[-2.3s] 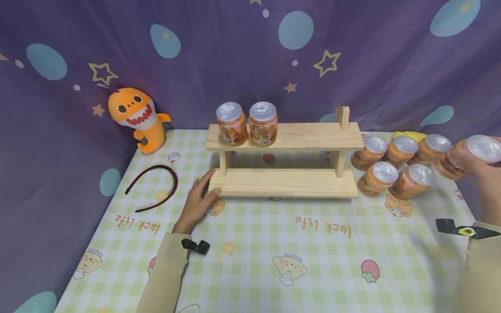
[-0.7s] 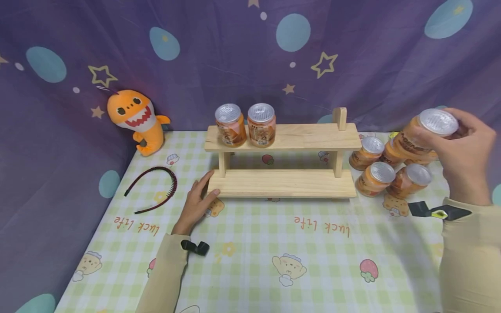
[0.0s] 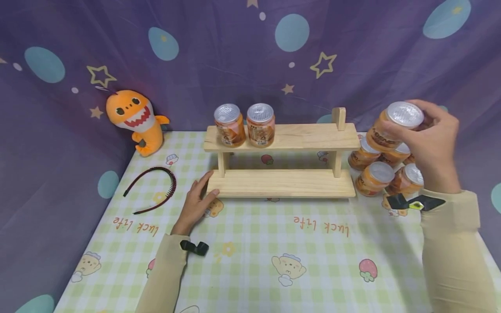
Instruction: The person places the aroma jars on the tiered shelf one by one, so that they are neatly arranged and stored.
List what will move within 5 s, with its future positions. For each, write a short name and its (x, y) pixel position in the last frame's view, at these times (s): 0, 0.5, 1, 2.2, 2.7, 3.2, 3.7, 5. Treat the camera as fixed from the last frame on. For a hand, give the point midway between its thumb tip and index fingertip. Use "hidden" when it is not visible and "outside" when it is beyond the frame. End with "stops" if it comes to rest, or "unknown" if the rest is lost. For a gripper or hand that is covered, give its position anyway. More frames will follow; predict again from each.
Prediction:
orange aroma jar with silver lid: (395, 125) (373, 124) (347, 122) (305, 123) (295, 123) stops
right hand: (386, 115) (364, 115) (336, 112) (292, 114) (283, 114) (280, 113) (288, 111) (363, 116)

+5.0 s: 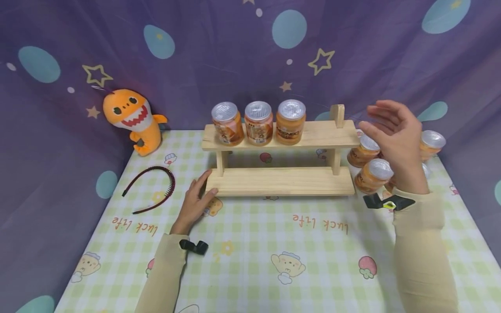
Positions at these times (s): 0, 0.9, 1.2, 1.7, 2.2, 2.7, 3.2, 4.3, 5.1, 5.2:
orange aroma jar with silver lid: (393, 183) (393, 183) (393, 183) (393, 183) (393, 183) (393, 183) (408, 179) (407, 179) (417, 174) (418, 173)
right hand: (362, 113) (403, 132) (413, 141) (424, 148) (422, 156) (408, 162) (406, 163) (401, 168) (413, 163) (415, 162)

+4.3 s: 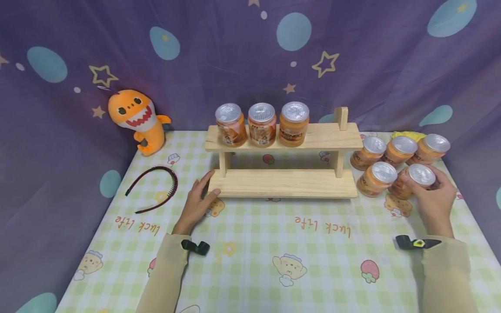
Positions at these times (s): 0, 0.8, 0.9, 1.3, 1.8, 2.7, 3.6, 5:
orange aroma jar with silver lid: (412, 182) (422, 177) (423, 177) (429, 171) (431, 165) (424, 145) (402, 129) (347, 118)
right hand: (405, 172) (417, 167) (419, 165) (425, 159) (427, 152) (416, 133) (393, 116) (335, 105)

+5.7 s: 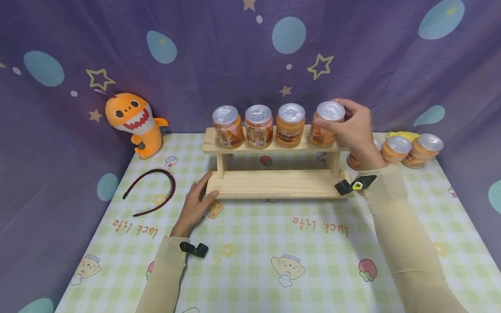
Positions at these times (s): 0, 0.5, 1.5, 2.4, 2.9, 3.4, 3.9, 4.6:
right hand: (315, 112) (311, 113) (330, 106) (379, 131) (385, 150) (382, 159) (375, 165) (367, 169)

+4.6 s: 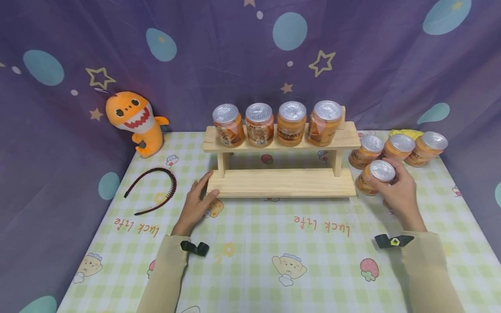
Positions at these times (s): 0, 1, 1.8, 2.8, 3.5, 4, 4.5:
orange aroma jar with silver lid: (375, 177) (378, 175) (374, 167) (336, 164) (306, 162) (284, 163) (262, 166)
right hand: (369, 168) (370, 166) (367, 157) (326, 155) (293, 154) (271, 157) (248, 161)

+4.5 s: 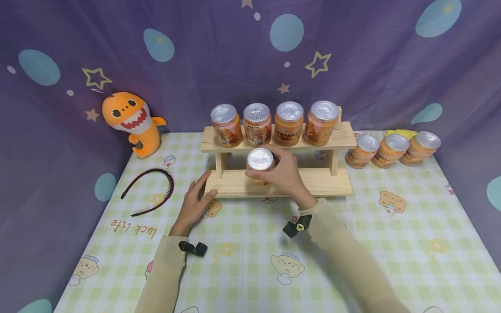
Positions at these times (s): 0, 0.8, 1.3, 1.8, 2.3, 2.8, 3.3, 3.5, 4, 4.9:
orange aroma jar with silver lid: (260, 166) (237, 172) (232, 173) stops
right hand: (246, 161) (222, 167) (217, 168) (215, 168) (228, 168) (251, 166) (282, 164) (295, 163) (330, 156) (383, 147)

